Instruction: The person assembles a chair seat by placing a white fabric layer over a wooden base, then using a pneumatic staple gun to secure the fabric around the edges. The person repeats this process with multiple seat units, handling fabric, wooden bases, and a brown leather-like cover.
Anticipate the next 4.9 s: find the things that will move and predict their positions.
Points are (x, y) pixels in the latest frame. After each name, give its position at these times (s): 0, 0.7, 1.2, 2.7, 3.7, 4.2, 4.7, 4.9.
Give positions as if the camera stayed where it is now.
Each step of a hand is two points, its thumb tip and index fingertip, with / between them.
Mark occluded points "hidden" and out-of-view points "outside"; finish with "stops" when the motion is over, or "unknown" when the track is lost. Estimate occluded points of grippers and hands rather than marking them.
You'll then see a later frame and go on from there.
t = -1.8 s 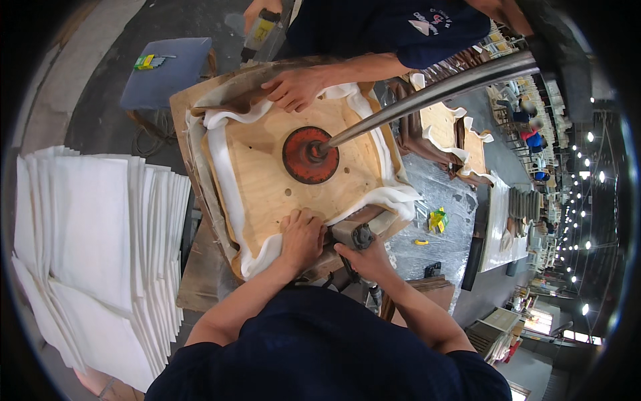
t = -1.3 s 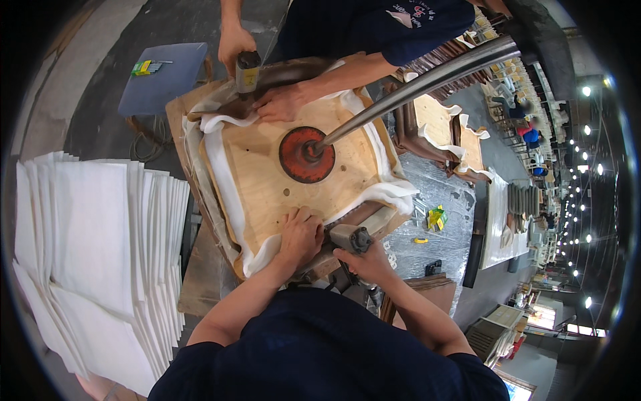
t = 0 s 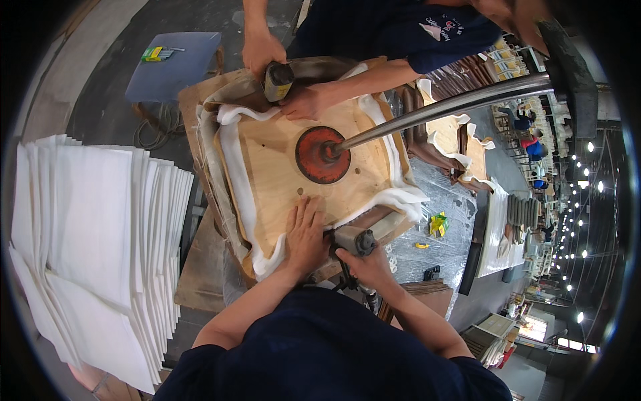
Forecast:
gray pneumatic staple gun: (355, 242) (341, 266) (346, 271) (372, 296) (331, 285) (322, 277) stops
left hand: (325, 237)/(322, 201) (316, 282)/(318, 272) (299, 280)/(303, 265) (363, 316)/(364, 304) (284, 271)/(284, 274) (267, 269)/(271, 254) (267, 249)/(272, 239) (264, 232)/(267, 220)
right hand: (338, 252)/(343, 247) (328, 272)/(345, 249) (334, 271)/(352, 258) (393, 290)/(372, 278) (314, 291)/(338, 269) (303, 280)/(327, 259) stops

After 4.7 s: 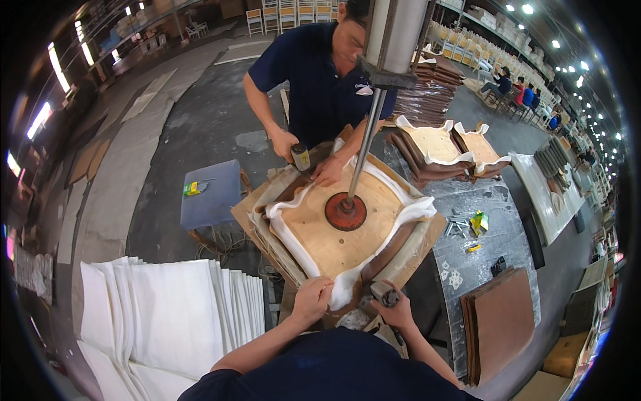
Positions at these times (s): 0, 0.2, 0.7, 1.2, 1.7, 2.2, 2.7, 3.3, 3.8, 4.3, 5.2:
left hand: (330, 287)/(332, 280) (324, 277)/(325, 269) (328, 280)/(328, 273) (329, 281)/(330, 275) stops

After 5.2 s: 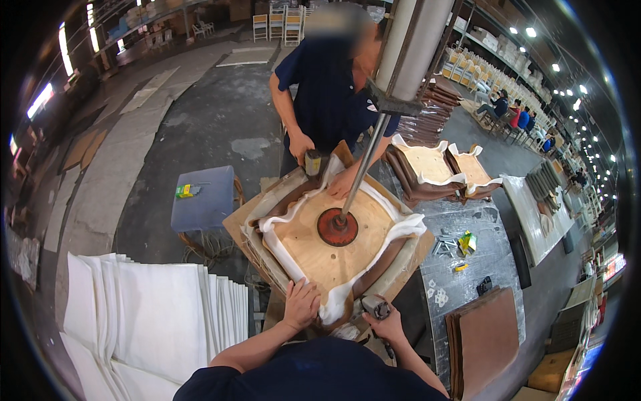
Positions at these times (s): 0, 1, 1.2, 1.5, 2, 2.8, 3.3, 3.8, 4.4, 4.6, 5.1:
gray pneumatic staple gun: (377, 308) (398, 310) (407, 299) (406, 295) (406, 301) (403, 310) (405, 303) (410, 292) (407, 269) stops
wooden chair seat with white padding and brown cover: (335, 240) (342, 239) (343, 238) (340, 238) (339, 240) (344, 238) (350, 236) (342, 240) stops
left hand: (321, 297)/(321, 292) (343, 302)/(343, 294) (346, 301)/(344, 294) (381, 280)/(377, 276) (389, 282)/(387, 284) (397, 287)/(396, 287) (395, 261)/(395, 260) (387, 283)/(383, 279) (388, 272)/(384, 274) stops
right hand: (363, 314)/(373, 296) (385, 316)/(395, 300) (396, 303)/(405, 289) (396, 301)/(401, 285) (396, 307)/(402, 290) (390, 313)/(398, 296) (395, 307)/(401, 291) (401, 299)/(405, 286) (398, 276)/(402, 275) stops

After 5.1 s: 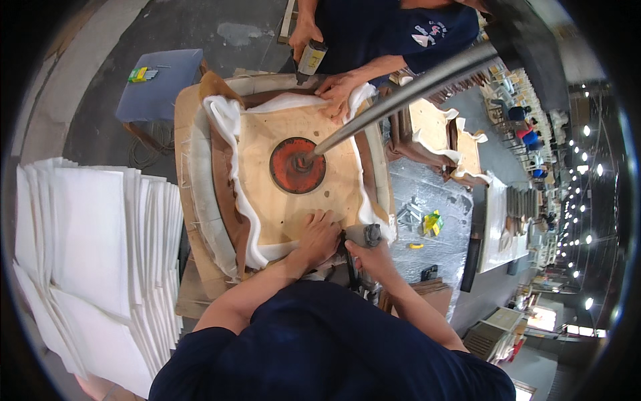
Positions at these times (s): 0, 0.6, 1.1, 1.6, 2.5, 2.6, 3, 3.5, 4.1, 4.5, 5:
gray pneumatic staple gun: (362, 238) (360, 235) (344, 259) (324, 254) (368, 264) (369, 262) (363, 242) (359, 234) (361, 244) (359, 238) (359, 236)
left hand: (338, 237)/(336, 233) (293, 256)/(285, 245) (295, 248)/(290, 245) (299, 248)/(298, 245) (334, 242)/(329, 228) (335, 244)/(329, 231) (338, 235)/(332, 228) (336, 231)/(336, 221) (333, 241)/(328, 234) (337, 235)/(334, 229) (332, 236)/(328, 229)
right hand: (346, 243)/(353, 248) (344, 240)/(351, 238) (325, 264)/(333, 257) (308, 260)/(314, 262) (351, 264)/(355, 260) (351, 262)/(356, 258) (349, 248)/(353, 246) (344, 239)/(352, 241) (347, 250)/(352, 249) (344, 246)/(352, 242) (343, 245)/(351, 241)

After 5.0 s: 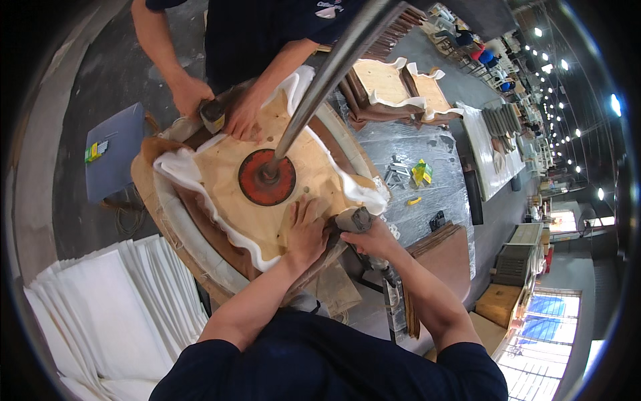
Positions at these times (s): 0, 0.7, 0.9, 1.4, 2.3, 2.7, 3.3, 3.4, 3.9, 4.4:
gray pneumatic staple gun: (353, 222) (347, 226) (346, 232) (345, 228) (335, 237) (336, 234) (331, 236) (332, 240) (325, 242) (330, 247)
left hand: (329, 230)/(322, 226) (325, 238)/(320, 229) (324, 240)/(323, 225) (321, 237)/(317, 219) (318, 243)/(313, 225) (313, 242)/(309, 229) (308, 239)/(306, 232) stops
right hand: (341, 237)/(348, 228) (337, 240)/(343, 227) (336, 247)/(343, 237) (335, 243)/(342, 234) (327, 250)/(333, 235) (326, 248)/(334, 234) (323, 251)/(329, 236) (324, 255)/(329, 241) (317, 252)/(326, 241) (320, 261)/(329, 254)

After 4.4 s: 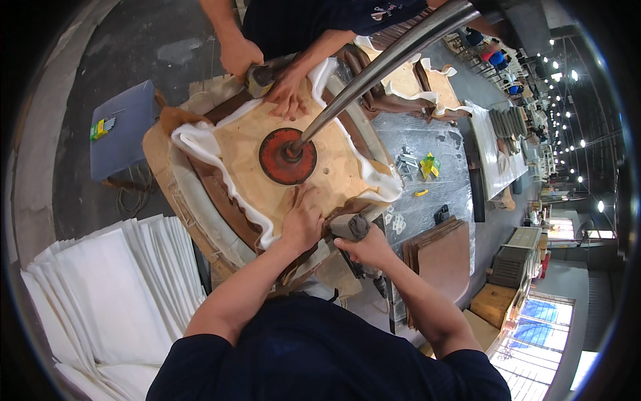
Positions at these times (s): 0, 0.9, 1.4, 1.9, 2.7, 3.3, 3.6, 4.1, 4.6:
gray pneumatic staple gun: (349, 228) (392, 255) (406, 224) (399, 222) (412, 217) stops
left hand: (321, 219)/(319, 216) (342, 254)/(345, 235) (319, 259)/(322, 233) (319, 258)/(325, 231) (344, 244)/(340, 221) (341, 245)/(336, 227) (342, 245)/(341, 229) (328, 254)/(335, 242) (343, 246)/(343, 217)
right hand: (335, 243)/(343, 237) (375, 256)/(382, 244) (396, 224)/(398, 225) (400, 211)/(400, 211) (385, 166)/(391, 158) (378, 166)/(385, 158) (388, 166)/(397, 157) (383, 267)/(380, 267) (439, 251)/(438, 251)

